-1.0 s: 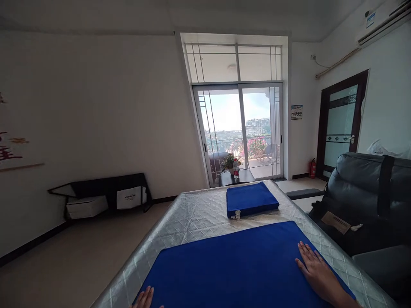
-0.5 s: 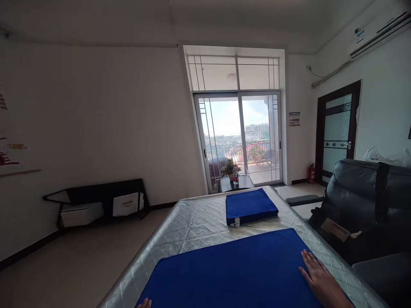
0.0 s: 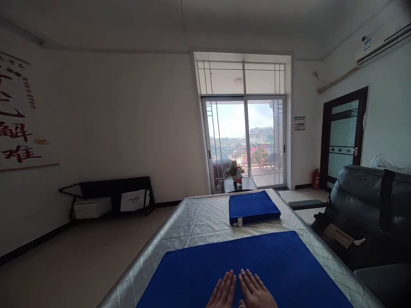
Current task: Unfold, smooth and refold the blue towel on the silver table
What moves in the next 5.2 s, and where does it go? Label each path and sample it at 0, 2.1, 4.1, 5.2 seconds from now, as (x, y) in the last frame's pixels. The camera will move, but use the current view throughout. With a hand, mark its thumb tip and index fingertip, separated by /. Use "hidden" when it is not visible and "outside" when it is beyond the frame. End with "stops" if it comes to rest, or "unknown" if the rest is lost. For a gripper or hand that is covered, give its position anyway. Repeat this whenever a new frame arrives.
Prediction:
left hand: (236, 305)/(239, 278) (170, 298)/(176, 278) (191, 269)/(184, 257) (205, 253)/(203, 244)
right hand: (240, 302)/(234, 278) (291, 270)/(287, 253) (284, 250)/(283, 239) (265, 243)/(267, 233)

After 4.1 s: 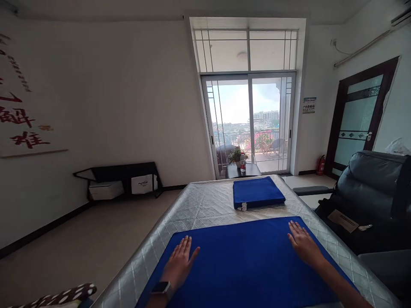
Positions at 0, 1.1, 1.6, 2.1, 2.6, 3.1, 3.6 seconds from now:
left hand: (198, 250)/(191, 239) (211, 236)/(209, 227) unknown
right hand: (289, 236)/(289, 225) (270, 228)/(271, 219) (294, 225)/(296, 217) (294, 224)/(294, 217) (253, 233)/(252, 221) (241, 237)/(240, 227) (255, 230)/(255, 222)

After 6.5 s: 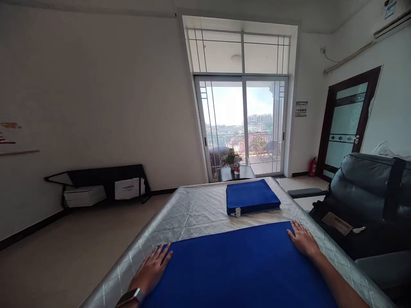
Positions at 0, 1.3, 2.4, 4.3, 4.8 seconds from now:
left hand: (166, 261)/(172, 248) (192, 251)/(191, 240) unknown
right hand: (288, 231)/(292, 222) (269, 235)/(267, 225) (278, 234)/(278, 224) unknown

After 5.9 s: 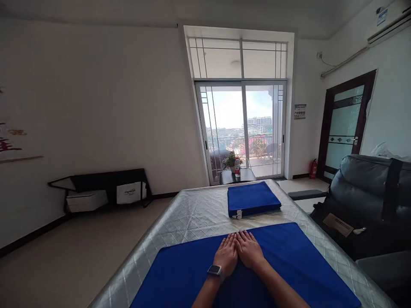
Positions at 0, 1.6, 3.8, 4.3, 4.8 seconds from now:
left hand: (235, 247)/(237, 236) (171, 253)/(173, 242) unknown
right hand: (237, 242)/(235, 233) (278, 232)/(277, 223) (234, 246)/(236, 233) (290, 232)/(292, 223) (279, 231)/(277, 221)

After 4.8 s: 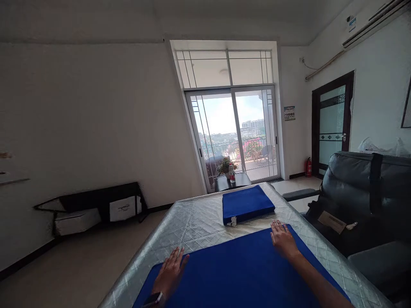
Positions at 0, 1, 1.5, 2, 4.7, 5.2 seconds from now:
left hand: (187, 260)/(189, 249) (174, 276)/(186, 262) (163, 279)/(170, 265) (171, 270)/(175, 258) (166, 274)/(164, 265) (166, 273)/(164, 263)
right hand: (272, 234)/(270, 224) (272, 238)/(272, 227) (284, 235)/(285, 225) (275, 233)/(274, 224) unknown

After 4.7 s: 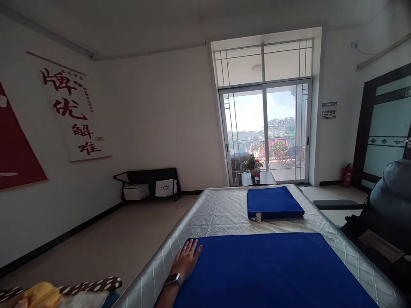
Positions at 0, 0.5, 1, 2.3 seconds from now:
blue towel: (260, 270) (262, 268) (258, 285) (255, 268)
left hand: (199, 249)/(198, 241) (200, 248)/(198, 240) (218, 247)/(216, 238) unknown

